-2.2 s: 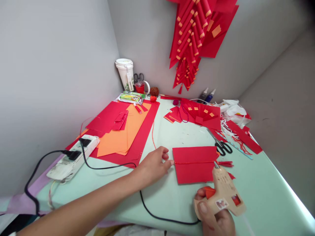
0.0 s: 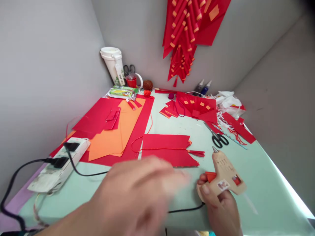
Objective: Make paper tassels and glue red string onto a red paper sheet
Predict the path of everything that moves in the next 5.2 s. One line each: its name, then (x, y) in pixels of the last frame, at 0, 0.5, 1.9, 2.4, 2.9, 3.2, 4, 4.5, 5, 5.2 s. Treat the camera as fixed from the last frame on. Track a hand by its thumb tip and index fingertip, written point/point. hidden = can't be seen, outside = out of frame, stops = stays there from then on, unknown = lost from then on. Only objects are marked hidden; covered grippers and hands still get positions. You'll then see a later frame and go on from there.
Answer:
beige hot glue gun: (224, 176) (221, 150) (213, 148) (213, 147) (215, 148) (215, 147) (232, 159) (228, 166) (216, 160) (213, 159)
left hand: (158, 169)/(164, 161) (139, 146)/(142, 140) (139, 150)/(143, 146) (138, 149)/(144, 151) (138, 150)/(143, 153) (140, 151)/(143, 152) (145, 152)/(143, 153) (145, 152)/(142, 153) stops
right hand: (201, 182)/(202, 178) (204, 156)/(201, 154) (201, 151)/(199, 157) (202, 151)/(201, 156) (202, 152)/(202, 160) (203, 151)/(202, 156) (213, 161)/(207, 164) (216, 171)/(212, 174) (207, 164)/(207, 178) (205, 163)/(204, 173)

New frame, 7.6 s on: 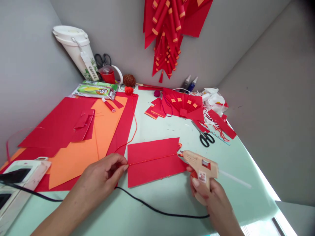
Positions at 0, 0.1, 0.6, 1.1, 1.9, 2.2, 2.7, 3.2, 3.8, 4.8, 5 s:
beige hot glue gun: (202, 169) (201, 168) (196, 168) (195, 167) (194, 166) (195, 166) (195, 166) (194, 167) (195, 167) (195, 171) (194, 171)
right hand: (192, 176)/(190, 183) (192, 175)/(187, 175) (189, 175)/(187, 182) (187, 173)/(187, 182) (187, 173)/(195, 188) (187, 173)/(195, 187) (187, 173)/(192, 186) (187, 173)/(193, 186) (187, 175)/(192, 188) (187, 179)/(197, 194) (186, 179)/(197, 194)

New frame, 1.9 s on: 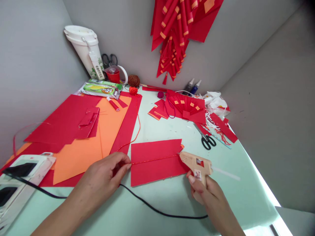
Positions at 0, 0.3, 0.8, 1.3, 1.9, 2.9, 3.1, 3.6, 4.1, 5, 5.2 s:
beige hot glue gun: (197, 168) (198, 168) (198, 168) (197, 168) (198, 169) (197, 173) (197, 173) (197, 173) (197, 171) (191, 169) (191, 170)
right hand: (190, 174)/(197, 189) (190, 174)/(198, 189) (190, 174)/(194, 187) (190, 174)/(196, 187) (190, 176)/(194, 189) (190, 180)/(200, 196) (189, 180)/(199, 195) (190, 181)/(201, 198) (189, 180)/(191, 192) (183, 177)/(187, 192) (184, 178)/(187, 190)

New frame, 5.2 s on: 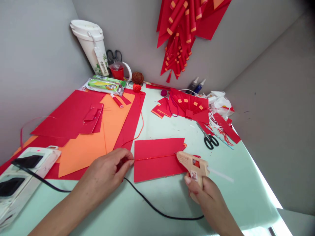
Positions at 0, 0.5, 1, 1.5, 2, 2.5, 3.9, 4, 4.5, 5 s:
beige hot glue gun: (194, 168) (194, 170) (194, 172) (194, 172) (196, 174) (190, 169) (188, 169) (189, 169) stops
right hand: (187, 175)/(189, 188) (186, 178)/(190, 195) (186, 181)/(184, 189) (187, 181)/(186, 191) (188, 182)/(188, 192) (182, 178)/(186, 192) (182, 178)/(182, 192) (182, 179)/(181, 191) (182, 182)/(182, 194) (181, 182)/(179, 192)

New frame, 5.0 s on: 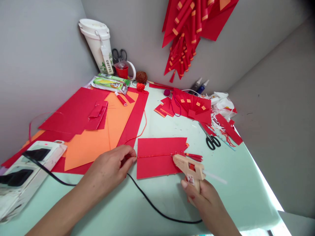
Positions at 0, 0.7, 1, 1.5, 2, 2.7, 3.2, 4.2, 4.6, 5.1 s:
beige hot glue gun: (190, 170) (191, 171) (194, 170) (185, 166) (185, 167) (186, 168) (186, 170) (188, 169) (181, 165) (179, 166)
right hand: (183, 179)/(180, 189) (183, 182)/(181, 188) (185, 180)/(190, 195) (177, 176)/(185, 198) (178, 177)/(184, 199) (178, 180)/(184, 202) (179, 181)/(179, 193) (179, 182)/(183, 199) (172, 176)/(180, 201) (172, 176)/(179, 200)

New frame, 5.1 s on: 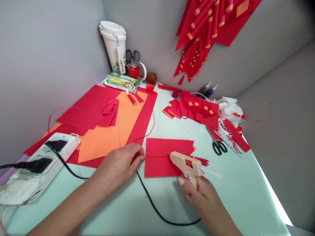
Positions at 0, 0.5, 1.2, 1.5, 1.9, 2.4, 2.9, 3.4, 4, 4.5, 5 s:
beige hot glue gun: (188, 167) (188, 167) (188, 168) (189, 170) (188, 171) (188, 172) (188, 172) (187, 174) (185, 169) stops
right hand: (180, 176)/(187, 200) (180, 177)/(186, 200) (180, 179)/(186, 202) (180, 181)/(181, 199) (179, 182)/(183, 200) (180, 183)/(180, 199) (179, 183)/(179, 198) (179, 185)/(183, 204) (176, 179)/(181, 201) (175, 179)/(177, 199) (175, 180)/(176, 196)

